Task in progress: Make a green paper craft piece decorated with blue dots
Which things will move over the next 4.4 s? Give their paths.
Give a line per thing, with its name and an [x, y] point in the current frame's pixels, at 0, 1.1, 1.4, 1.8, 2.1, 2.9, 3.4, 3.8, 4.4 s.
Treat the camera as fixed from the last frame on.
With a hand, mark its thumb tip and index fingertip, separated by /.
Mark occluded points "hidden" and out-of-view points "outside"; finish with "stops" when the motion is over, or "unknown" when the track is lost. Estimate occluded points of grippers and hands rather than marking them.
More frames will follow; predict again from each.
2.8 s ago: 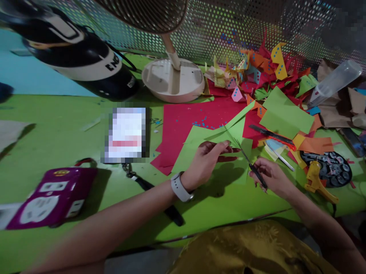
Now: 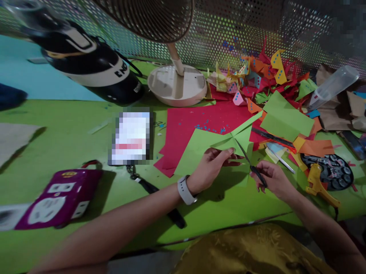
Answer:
black-handled scissors: [252, 167] [253, 168] [253, 168] [253, 168] [255, 168] [264, 154] [266, 139] [267, 140] [263, 146]
folded green paper piece: [237, 138] [239, 138] [239, 139] [239, 139] [234, 134] [219, 111] [231, 164] [228, 166] [226, 167]
left hand: [238, 148]/[234, 160] [239, 150]/[238, 162] [238, 150]/[236, 163] [238, 151]/[235, 164] [233, 145]/[230, 152] [213, 123]/[215, 128] [226, 176]/[219, 189] [223, 177]/[215, 192] [221, 178]/[215, 194]
right hand: [246, 178]/[256, 177] [246, 178]/[256, 178] [247, 178]/[257, 177] [247, 178]/[257, 176] [247, 176]/[257, 176] [265, 159]/[267, 158] [268, 146]/[270, 145] [269, 147]/[271, 147] [253, 161]/[249, 151]

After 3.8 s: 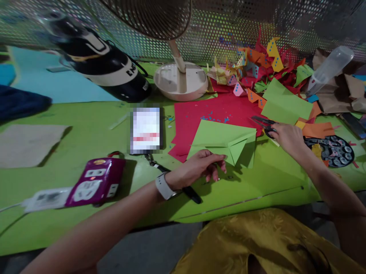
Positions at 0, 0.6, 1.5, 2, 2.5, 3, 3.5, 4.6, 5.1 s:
folded green paper piece: [233, 148] [232, 149] [234, 153] stops
left hand: [230, 157]/[224, 170] [229, 158]/[224, 172] [224, 159]/[224, 154] [218, 156]/[223, 156] [221, 153]/[223, 153] [222, 153]/[223, 153] [228, 167]/[232, 163] [235, 176]/[228, 169] [231, 171]/[230, 164]
right hand: [270, 132]/[273, 132] [256, 144]/[251, 136] [246, 154]/[242, 156] [239, 154]/[240, 155] [237, 154]/[239, 157] [236, 152]/[239, 155] [233, 149]/[237, 152] [240, 159]/[239, 160] [235, 154]/[238, 154]

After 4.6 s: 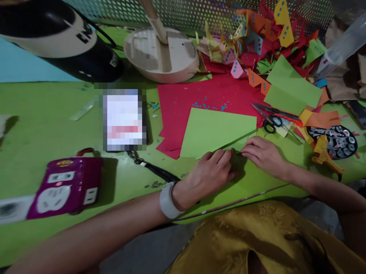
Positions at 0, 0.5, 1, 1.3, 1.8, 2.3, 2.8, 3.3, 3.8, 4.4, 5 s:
left hand: [236, 170]/[228, 163] [232, 165]/[230, 158] [234, 167]/[233, 160] [238, 171]/[233, 157] [237, 169]/[230, 159] [240, 171]/[232, 156] [237, 168]/[233, 158] [237, 168]/[233, 158] [238, 167]/[232, 157] [236, 162]/[232, 147] [236, 163]/[230, 148]
right hand: [242, 153]/[239, 153] [236, 147]/[239, 147] [235, 141]/[238, 143] [232, 141]/[236, 142] [244, 149]/[240, 144] [241, 167]/[236, 147] [239, 166]/[237, 147] stops

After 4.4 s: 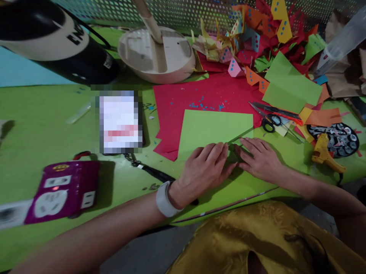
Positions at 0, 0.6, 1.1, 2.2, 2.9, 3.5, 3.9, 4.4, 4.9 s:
left hand: [235, 162]/[230, 148] [235, 164]/[229, 149] [238, 170]/[233, 152] [236, 173]/[230, 161] [235, 172]/[231, 159] [242, 150]/[222, 164] [243, 151]/[229, 167] [233, 147]/[224, 155] [218, 142]/[220, 141]
right hand: [238, 163]/[236, 149] [237, 164]/[235, 148] [236, 164]/[235, 147] [234, 149]/[245, 153] [236, 148]/[249, 149] [237, 148]/[248, 151] [234, 149]/[248, 150] [235, 148]/[247, 150] [247, 146]/[247, 143]

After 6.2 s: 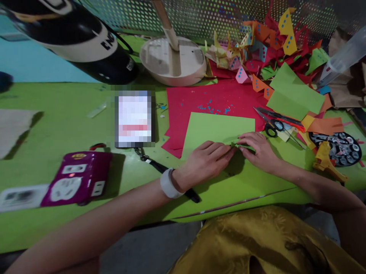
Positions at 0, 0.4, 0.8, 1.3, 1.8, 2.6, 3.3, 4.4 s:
left hand: [229, 155]/[235, 151] [233, 155]/[236, 155] [230, 152]/[233, 151] [236, 160]/[232, 156] [230, 154]/[233, 153] [231, 153]/[228, 156] [229, 152]/[233, 152] [222, 158]/[234, 156]

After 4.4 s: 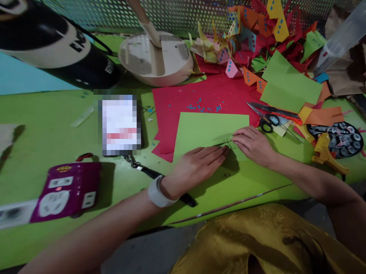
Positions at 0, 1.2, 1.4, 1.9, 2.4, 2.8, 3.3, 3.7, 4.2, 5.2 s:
left hand: [216, 159]/[229, 156] [212, 156]/[224, 152] [213, 155]/[223, 152] [212, 156]/[221, 153] [213, 155]/[222, 151] [213, 155]/[221, 152] [214, 155]/[219, 157] [216, 155]/[217, 160] [212, 155]/[218, 154] [221, 151]/[206, 163]
right hand: [235, 140]/[230, 141] [232, 154]/[228, 147] [233, 154]/[228, 148] [239, 150]/[233, 146] [237, 152]/[234, 149] [237, 151]/[233, 147] [233, 146]/[242, 153] [231, 146]/[242, 154] [234, 147]/[241, 154] [231, 148]/[241, 154]

